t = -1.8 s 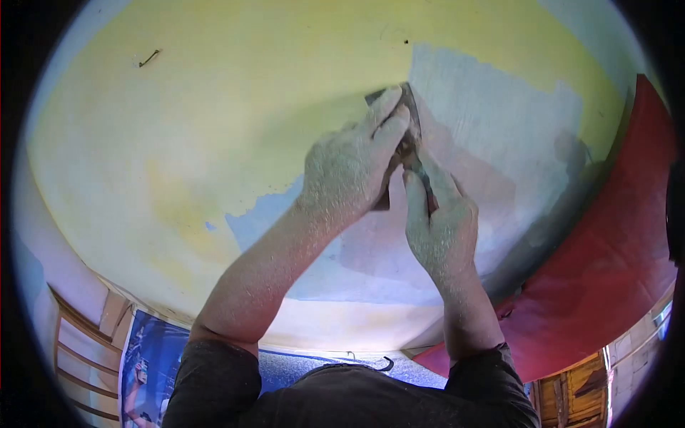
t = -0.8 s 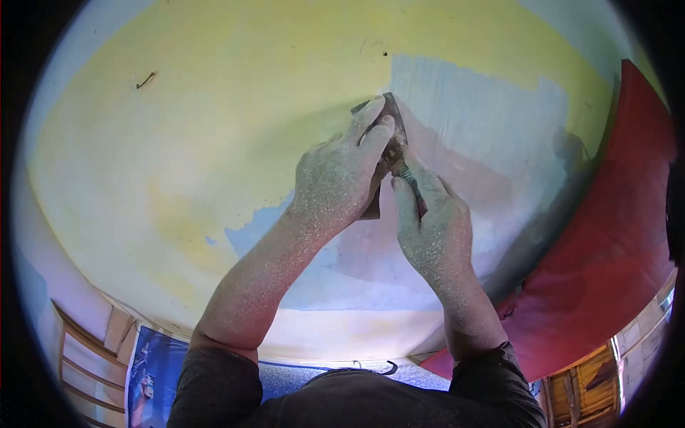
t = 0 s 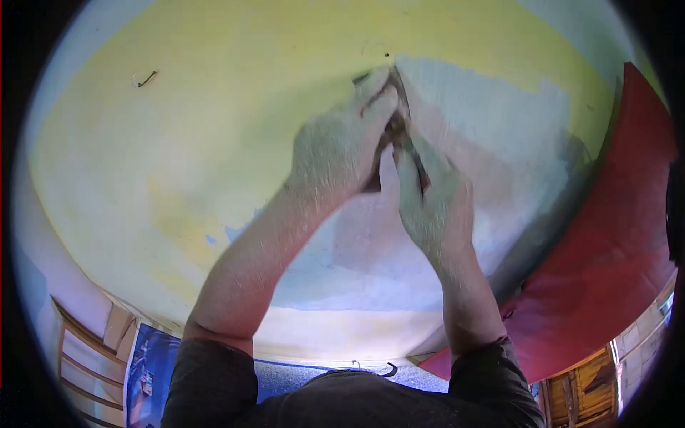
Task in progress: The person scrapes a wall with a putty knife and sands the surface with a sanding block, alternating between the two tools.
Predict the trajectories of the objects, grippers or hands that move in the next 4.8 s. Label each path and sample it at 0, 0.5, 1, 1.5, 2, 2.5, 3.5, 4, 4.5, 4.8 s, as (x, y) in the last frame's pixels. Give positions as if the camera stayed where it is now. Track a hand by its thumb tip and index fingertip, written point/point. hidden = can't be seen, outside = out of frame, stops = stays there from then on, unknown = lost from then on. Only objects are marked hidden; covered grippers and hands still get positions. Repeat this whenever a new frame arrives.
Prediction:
metal putty knife: (397, 123) (395, 100) (401, 134) (397, 136) (386, 125) (387, 122) (381, 158) (385, 159) (382, 172) (385, 150)
folded dark sandpaper: (372, 180) (369, 162) (374, 192) (373, 193) (362, 184) (363, 182) (356, 210) (360, 210) (357, 223) (360, 202)
left hand: (385, 133)/(390, 99) (379, 114)/(383, 79) (382, 140)/(389, 102) (374, 145)/(385, 107) (364, 139)/(375, 98) (367, 133)/(377, 94) (362, 165)/(373, 128) (365, 160)/(374, 123) (363, 179)/(373, 142) (366, 156)/(376, 120)
right hand: (404, 161)/(409, 131) (403, 135)/(409, 103) (405, 169)/(413, 137) (400, 164)/(408, 128) (389, 164)/(399, 125) (394, 158)/(400, 121) (381, 196)/(393, 154) (386, 190)/(397, 151) (382, 207)/(393, 171) (387, 187)/(397, 150)

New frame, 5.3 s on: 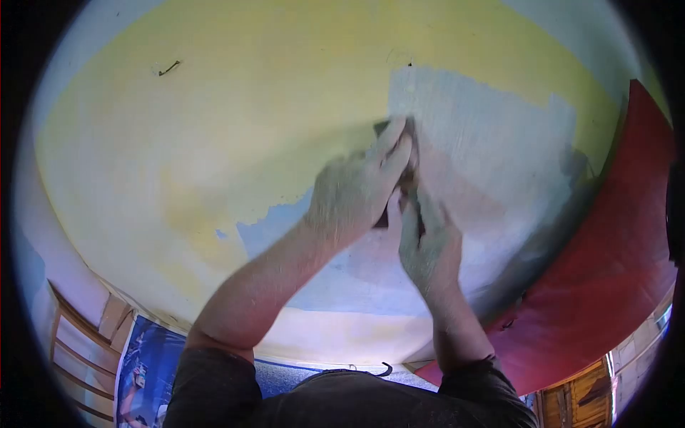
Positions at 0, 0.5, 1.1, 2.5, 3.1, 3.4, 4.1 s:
metal putty knife: (409, 173) (395, 200) (394, 183) (396, 110) (389, 138) (376, 194) (382, 205)
folded dark sandpaper: (381, 218) (376, 242) (377, 225) (373, 163) (367, 190) (360, 235) (364, 245)
left hand: (388, 179)/(400, 142) (376, 209)/(384, 175) (377, 189)/(387, 152) (375, 119)/(386, 84) (372, 148)/(382, 112) (362, 200)/(370, 164) (367, 208)/(377, 174)
right hand: (407, 207)/(417, 170) (396, 234)/(406, 202) (396, 215)/(406, 183) (398, 142)/(406, 115) (393, 176)/(400, 143) (379, 228)/(387, 195) (384, 237)/(394, 206)

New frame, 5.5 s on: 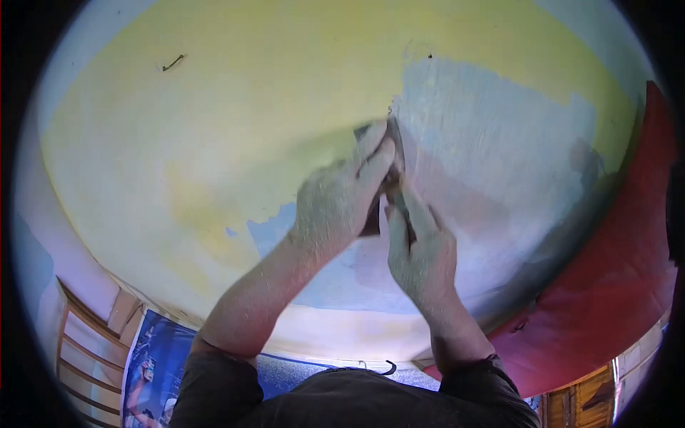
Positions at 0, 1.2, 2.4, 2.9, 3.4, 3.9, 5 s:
metal putty knife: (392, 174) (396, 158) (396, 123) (388, 129) (409, 125) (415, 103) (384, 249)
folded dark sandpaper: (371, 221) (372, 209) (372, 176) (367, 181) (385, 179) (386, 154) (341, 94)
left hand: (371, 183)/(383, 147) (373, 162)/(389, 125) (379, 134)/(386, 99) (373, 136)/(382, 102) (393, 128)/(401, 95) (401, 110)/(405, 76) (325, 95)/(336, 70)
right hand: (393, 213)/(405, 175) (395, 195)/(409, 158) (398, 163)/(407, 127) (392, 168)/(402, 135) (413, 154)/(422, 121) (420, 137)/(427, 105) (394, 279)/(400, 256)

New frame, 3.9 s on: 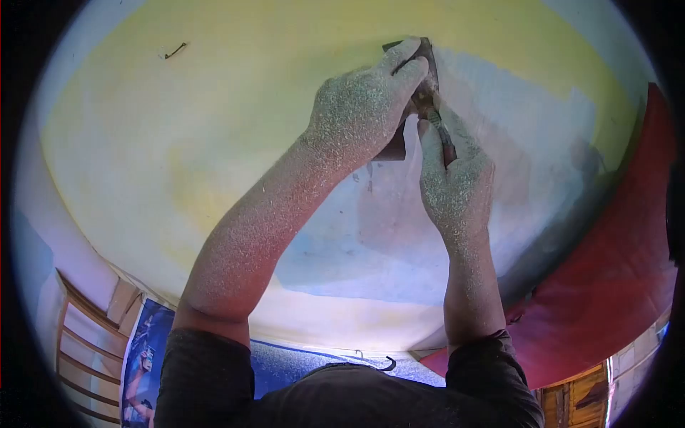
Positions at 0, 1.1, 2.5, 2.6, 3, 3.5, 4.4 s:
metal putty knife: (425, 96) (387, 240) (368, 273) (373, 284) (454, 289) (451, 259) (436, 247)
folded dark sandpaper: (394, 146) (350, 84) (332, 288) (340, 296) (377, 305) (345, 296) (319, 287)
left hand: (410, 102)/(416, 69) (334, 85)/(347, 59) (325, 277)/(321, 273) (342, 284)/(335, 286) (386, 295)/(370, 297) (353, 281)/(335, 277) (326, 271)/(289, 237)
right hand: (429, 130)/(437, 98) (397, 270)/(403, 247) (385, 298)/(381, 273) (383, 305)/(382, 282) (452, 308)/(464, 289) (450, 292)/(457, 267) (431, 279)/(442, 254)

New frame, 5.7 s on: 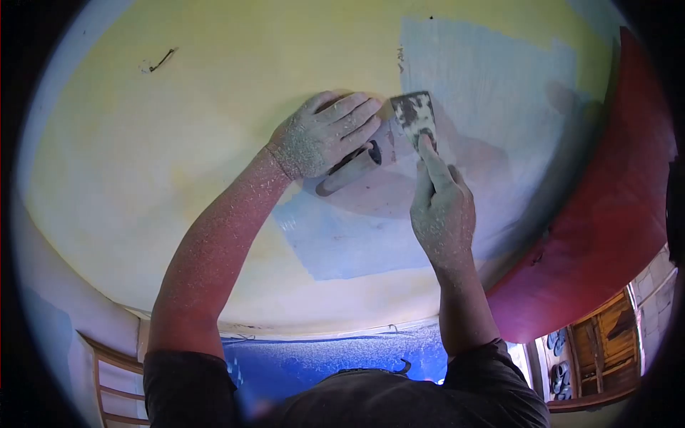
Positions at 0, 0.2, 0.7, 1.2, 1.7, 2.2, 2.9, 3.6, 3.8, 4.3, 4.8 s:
metal putty knife: (422, 137) (422, 138) (423, 116) (417, 137) (415, 152) (412, 163) (402, 146) (401, 111) (399, 154) (399, 147) (399, 129)
folded dark sandpaper: (351, 168) (353, 164) (349, 165) (348, 164) (346, 163) (341, 163) stops
left hand: (362, 143)/(375, 119) (359, 140)/(371, 119) (352, 139)/(367, 119) (349, 138)/(366, 117) (347, 138)/(364, 117) (348, 140)/(365, 115) (347, 142)/(355, 121) (338, 139)/(350, 119) stops
right hand: (422, 169)/(424, 137) (421, 171)/(424, 139) (424, 148)/(422, 118) (418, 168)/(418, 139) (417, 183)/(423, 152) (416, 184)/(417, 162) (400, 180)/(403, 148) (400, 141)/(401, 112) (395, 183)/(402, 154) (397, 179)/(401, 150) (398, 158)/(403, 129)

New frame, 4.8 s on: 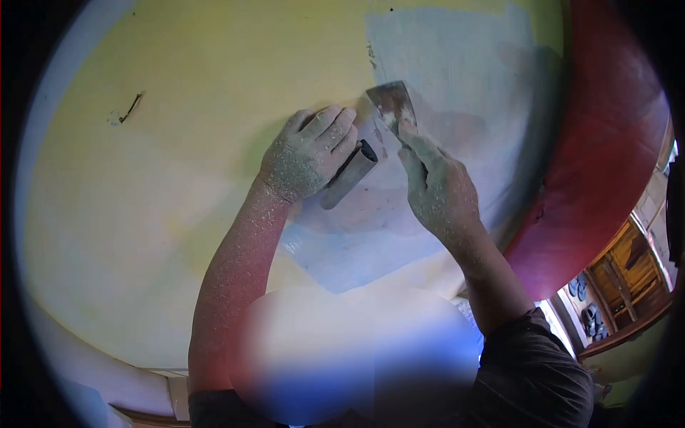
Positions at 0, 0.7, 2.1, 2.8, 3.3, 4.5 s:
metal putty knife: (402, 128) (400, 121) (397, 101) (395, 146) (414, 160) (415, 147)
folded dark sandpaper: (349, 173) (348, 173) (347, 173) (347, 172) (369, 191) (414, 194)
left hand: (346, 147)/(349, 128) (343, 148)/(348, 128) (340, 150)/(347, 130) (340, 149)/(346, 128) (369, 167)/(371, 153) (404, 172)/(400, 153)
right hand: (407, 156)/(405, 128) (402, 154)/(401, 126) (397, 125)/(393, 94) (398, 174)/(396, 145) (424, 194)/(426, 158) (431, 174)/(425, 140)

